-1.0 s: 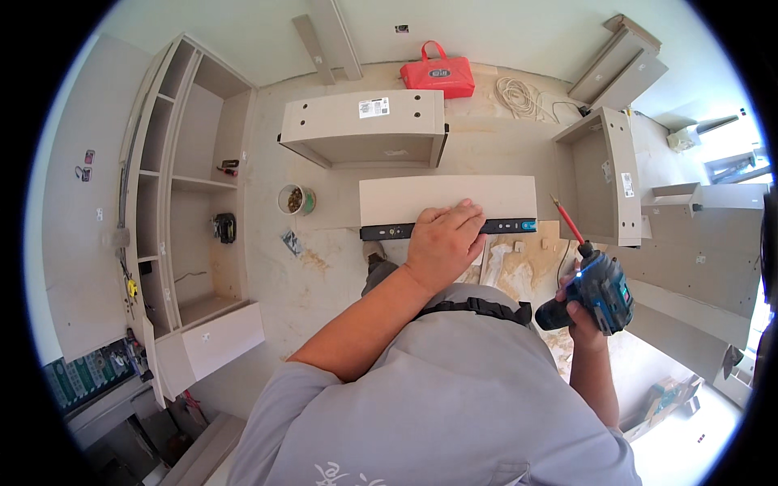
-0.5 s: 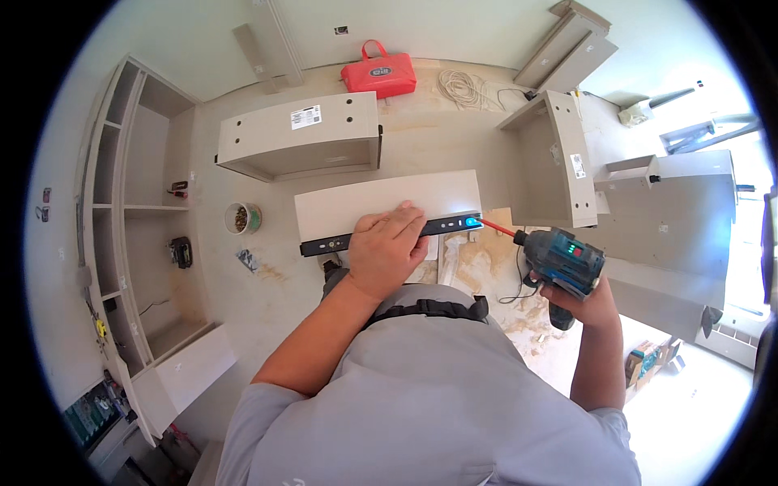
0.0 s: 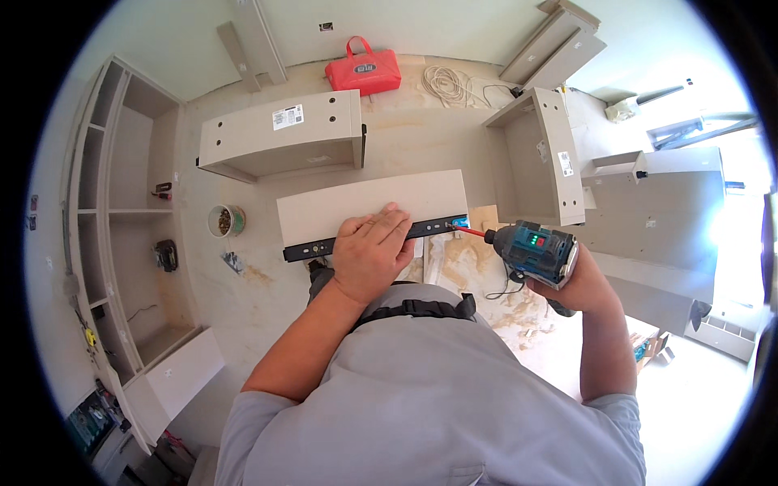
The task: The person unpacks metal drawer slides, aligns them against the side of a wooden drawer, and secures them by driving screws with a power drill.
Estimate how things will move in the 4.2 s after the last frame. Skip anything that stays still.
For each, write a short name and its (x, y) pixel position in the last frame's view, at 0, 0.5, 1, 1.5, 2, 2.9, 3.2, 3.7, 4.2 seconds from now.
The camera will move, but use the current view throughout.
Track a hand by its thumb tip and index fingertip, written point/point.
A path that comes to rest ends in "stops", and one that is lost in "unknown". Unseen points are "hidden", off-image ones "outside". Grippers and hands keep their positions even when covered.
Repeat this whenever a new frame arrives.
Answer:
blue cordless drill with red bit: (534, 252) (517, 238) (499, 233) (490, 229) (497, 223) (498, 217) (588, 208) (516, 259) (476, 201)
beige wooden drawer: (372, 207) (373, 207) (371, 209) (368, 206) (369, 210) (370, 206) (371, 204) (374, 201) (355, 213)
left hand: (404, 239)/(408, 224) (405, 240)/(409, 224) (408, 241)/(410, 226) (436, 234)/(445, 188) (438, 235)/(438, 209) (437, 236)/(435, 206) (432, 235)/(439, 198) (423, 235)/(424, 214) (427, 234)/(427, 206)
right hand: (529, 284)/(532, 254) (541, 269)/(538, 241) (534, 253)/(522, 232) (511, 252)/(520, 229) (519, 252)/(524, 227) (532, 249)/(533, 224) (566, 243)/(580, 207) (506, 289)/(514, 261) (519, 235)/(513, 210)

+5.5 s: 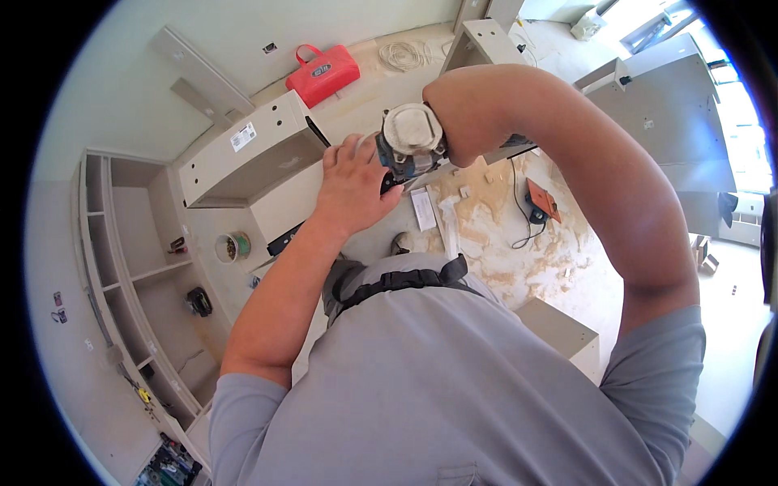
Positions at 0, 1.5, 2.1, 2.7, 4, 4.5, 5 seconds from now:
blue cordless drill with red bit: (410, 142) (360, 243) (305, 243) (317, 236) (411, 186) (501, 273) (523, 267)
beige wooden drawer: (316, 198) (328, 187) (322, 189) (321, 189) (332, 186) (344, 182) (360, 183)
black metal drawer slide: (337, 210) (342, 211) (335, 214) (334, 214) (348, 209) (358, 206) (375, 206)
left hand: (393, 190)/(380, 168) (302, 255)/(288, 236) (304, 251)/(290, 236) (304, 251)/(291, 237) (299, 256)/(290, 226) (291, 250)/(281, 208) (325, 246)/(304, 200)
right hand: (469, 156)/(462, 145) (356, 279)/(366, 245) (319, 268)/(321, 237) (336, 269)/(334, 235) (393, 245)/(405, 185) (472, 287)/(486, 271) (498, 279)/(506, 269)

